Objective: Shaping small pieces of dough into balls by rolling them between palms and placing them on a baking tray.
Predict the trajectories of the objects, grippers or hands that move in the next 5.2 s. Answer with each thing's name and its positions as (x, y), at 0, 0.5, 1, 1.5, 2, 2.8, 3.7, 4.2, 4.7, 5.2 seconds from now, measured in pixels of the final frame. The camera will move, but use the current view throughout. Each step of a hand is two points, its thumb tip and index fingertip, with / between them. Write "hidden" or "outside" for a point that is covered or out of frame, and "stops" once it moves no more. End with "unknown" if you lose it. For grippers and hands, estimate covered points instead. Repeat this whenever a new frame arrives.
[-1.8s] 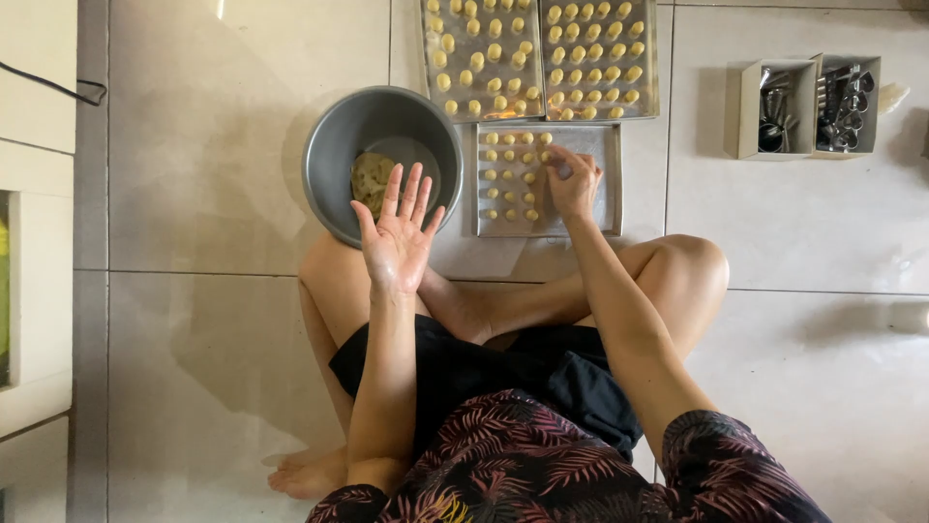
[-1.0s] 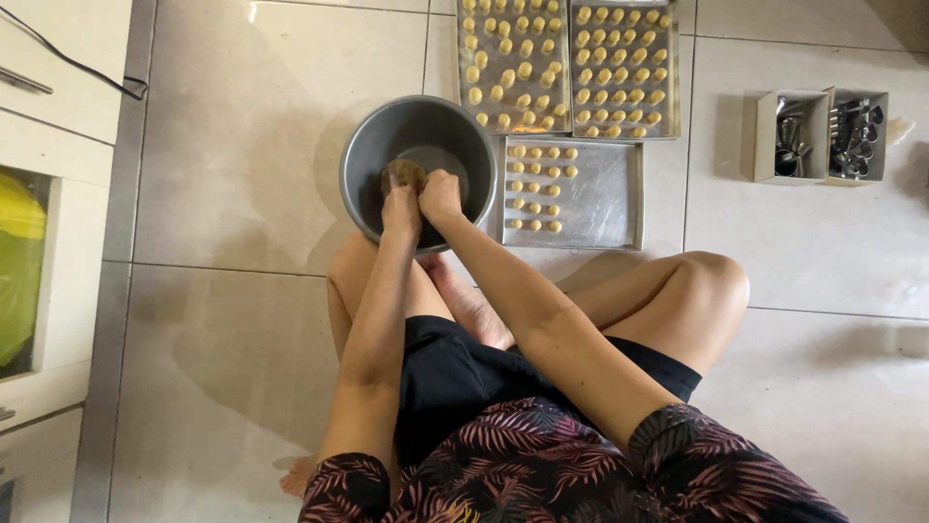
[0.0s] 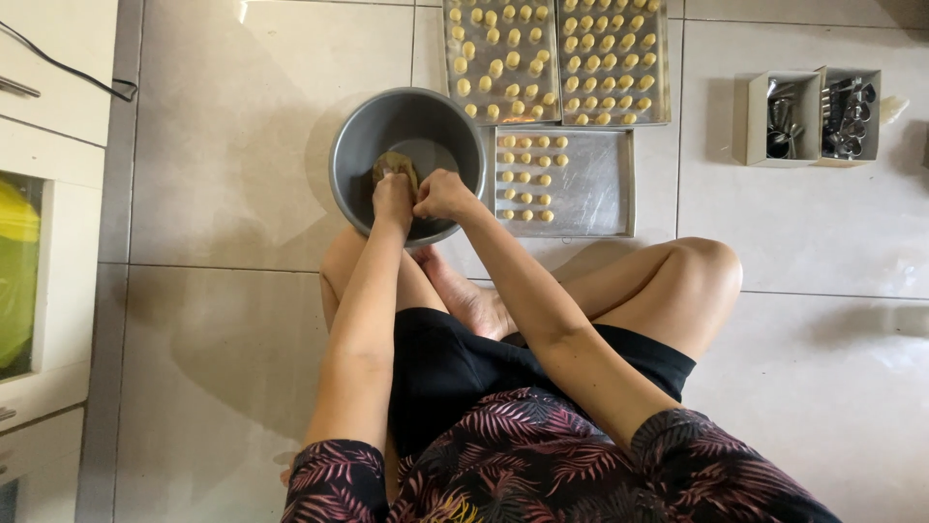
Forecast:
large lump of yellow dough: (393, 171) (397, 179) (409, 205) stops
small yellow dough ball: hidden (562, 260) (564, 253) (579, 253) (596, 251) (546, 278) hidden hidden hidden hidden
left hand: (395, 187)/(402, 190) (402, 198)/(398, 172) (563, 264)/(559, 243) (577, 260)/(573, 252) (581, 273)/(587, 245) (512, 224)/(602, 205) (483, 256)/(580, 201) (471, 346)/(484, 258) (496, 225)/(575, 198) (469, 215)/(548, 182)
right hand: (418, 211)/(419, 209) (570, 254)/(568, 257) (564, 260)/(574, 248) (581, 258)/(590, 250) (596, 256)/(605, 246) (538, 283)/(548, 277) (509, 338)/(499, 216) (492, 370)/(471, 262) (486, 365)/(469, 257) (502, 347)/(494, 235)

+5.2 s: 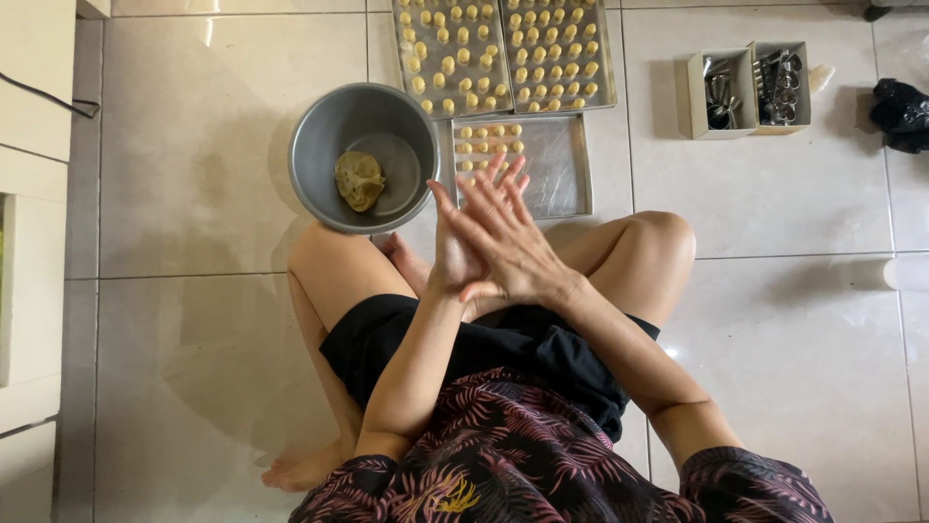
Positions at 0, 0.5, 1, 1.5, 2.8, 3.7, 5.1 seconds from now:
small yellow dough ball: hidden hidden hidden (496, 233) hidden (506, 230) (521, 153)
left hand: (420, 188)/(496, 153) (458, 182)/(524, 165) (466, 181)/(534, 159) (446, 173)/(524, 146) (448, 232)/(540, 170) (473, 179)/(547, 161) (413, 212)/(418, 197)
right hand: (462, 311)/(444, 203) (446, 328)/(420, 218) (495, 269)/(468, 148) (553, 242)/(525, 176) (467, 287)/(457, 177) (499, 239)/(499, 215) (517, 162)/(523, 136)

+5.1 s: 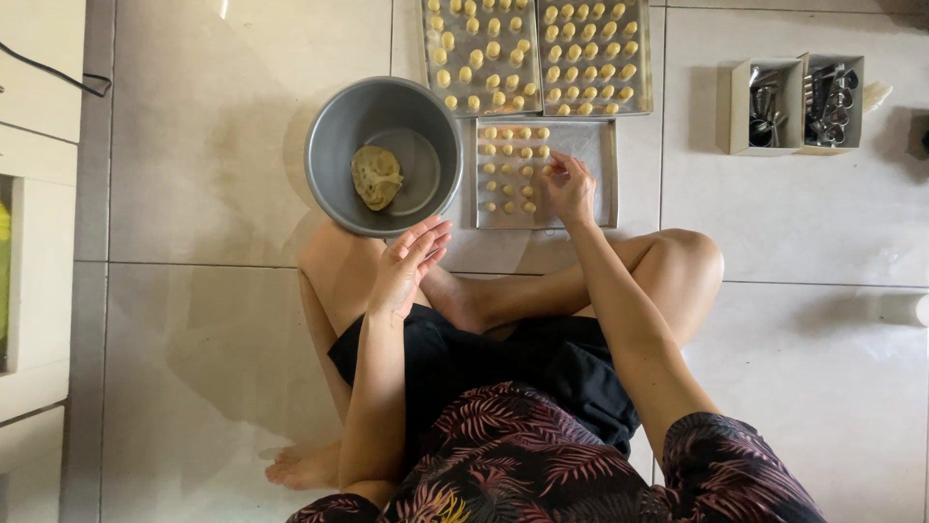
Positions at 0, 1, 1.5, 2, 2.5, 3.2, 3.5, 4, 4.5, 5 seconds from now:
large lump of yellow dough: (376, 176) (376, 176) (376, 176) (376, 176) (380, 182) (376, 186) (361, 182) (359, 219) stops
small yellow dough ball: hidden hidden hidden hidden hidden hidden (482, 211) (507, 248) hidden hidden
left hand: (431, 234)/(437, 217) (419, 229)/(425, 211) (400, 225)/(402, 207) (407, 226)/(411, 217) (374, 207)/(380, 181) (373, 200)/(374, 190) (372, 200)/(365, 185) (505, 199)/(543, 177) (471, 194)/(535, 148) (484, 189)/(556, 155)
right hand: (543, 178)/(550, 152) (541, 177)/(544, 162) (549, 173)/(565, 149) (413, 206)/(395, 182) (397, 193)/(395, 193) (389, 222)/(397, 219) (493, 210)/(490, 207) (528, 275)/(507, 266) (462, 348)/(445, 222) (482, 344)/(472, 216)

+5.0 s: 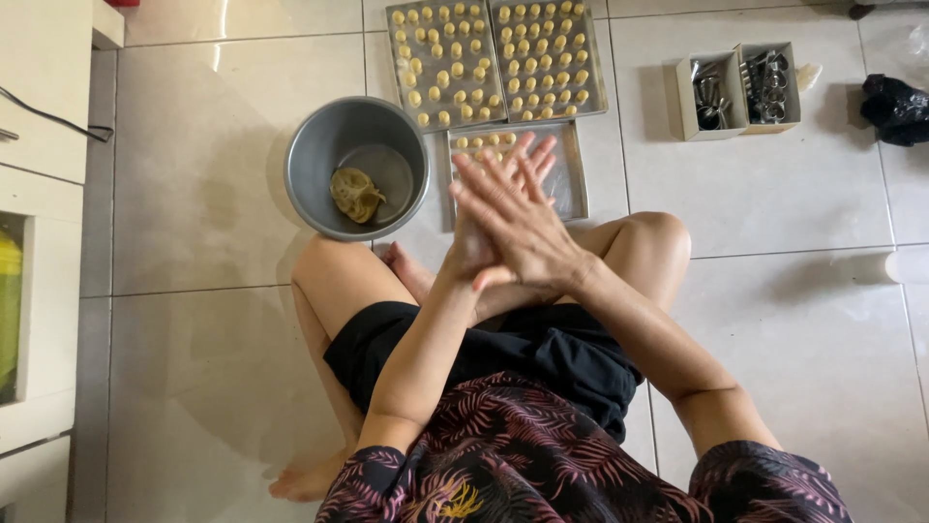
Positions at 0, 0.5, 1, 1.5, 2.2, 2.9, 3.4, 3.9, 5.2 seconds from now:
small yellow dough ball: hidden hidden (509, 222) (513, 215) (545, 199) (531, 212) (532, 206) (530, 212) (508, 215)
left hand: (459, 161)/(522, 128) (465, 279)/(518, 159) (481, 158)/(534, 129) (480, 164)/(545, 137) (534, 209)/(534, 191) (533, 215)/(530, 200) (533, 211)/(528, 198) (530, 205)/(529, 195) (520, 218)/(516, 205)
right hand: (473, 298)/(451, 182) (481, 272)/(478, 150) (586, 204)/(559, 155) (518, 225)/(511, 207) (529, 220)/(535, 200) (539, 216)/(538, 212) (538, 208)/(532, 192) (537, 208)/(533, 202) (515, 218)/(514, 216)

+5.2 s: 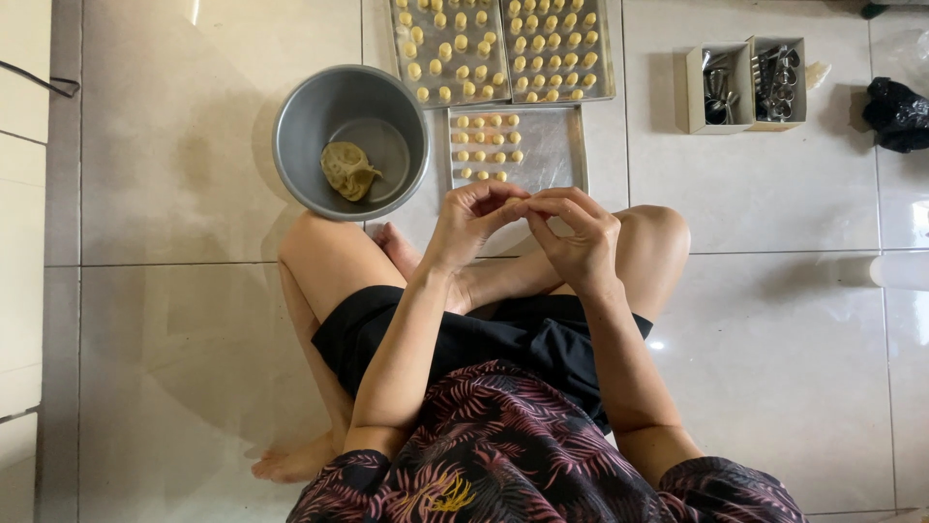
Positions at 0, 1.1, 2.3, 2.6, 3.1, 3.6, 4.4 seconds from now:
small yellow dough ball: (518, 203) (459, 197) hidden hidden hidden hidden hidden
left hand: (530, 207)/(526, 193) (453, 195)/(454, 191) (494, 163)/(530, 112) (453, 166)/(512, 121) (454, 190)/(521, 119) (460, 160)/(521, 124) (449, 173)/(518, 121)
right hand: (526, 207)/(525, 205) (515, 137)/(511, 128) (445, 274)/(441, 166) (444, 302)/(418, 186) (450, 286)/(435, 170) (441, 308)/(413, 188) (450, 271)/(438, 147)

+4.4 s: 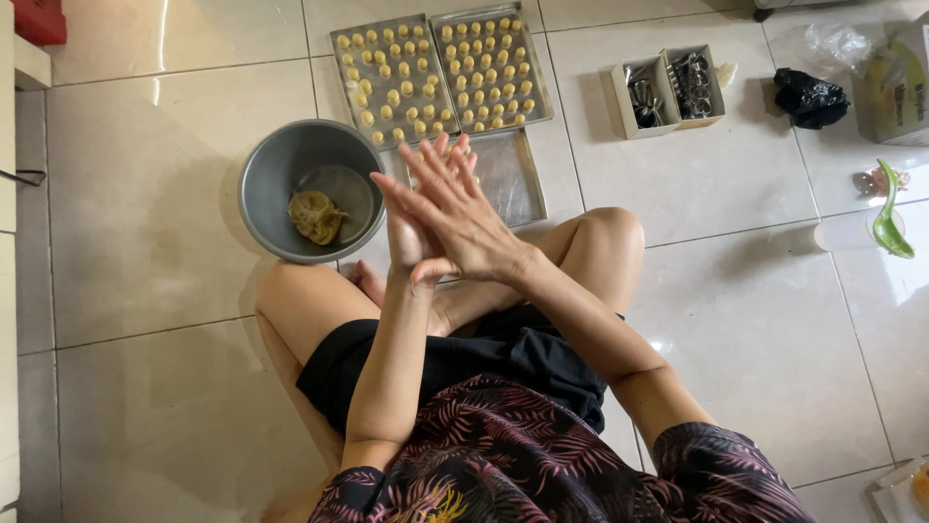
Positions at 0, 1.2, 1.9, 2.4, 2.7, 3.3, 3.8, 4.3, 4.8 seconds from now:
small yellow dough ball: hidden hidden (467, 227) (480, 229) hidden hidden hidden (488, 189) (475, 188)
left hand: (395, 200)/(455, 145) (410, 260)/(436, 153) (419, 163)/(499, 134) (430, 171)/(500, 144) (427, 175)/(485, 143) (429, 193)/(486, 160) (435, 188)/(480, 170) (331, 224)/(375, 198) (327, 224)/(366, 196)
right hand: (409, 292)/(382, 177) (455, 259)/(435, 143) (468, 237)/(463, 218) (480, 228)/(469, 179) (443, 286)/(430, 185) (507, 219)/(471, 136) (460, 246)/(457, 227) (484, 194)/(492, 166) (472, 196)/(473, 172)

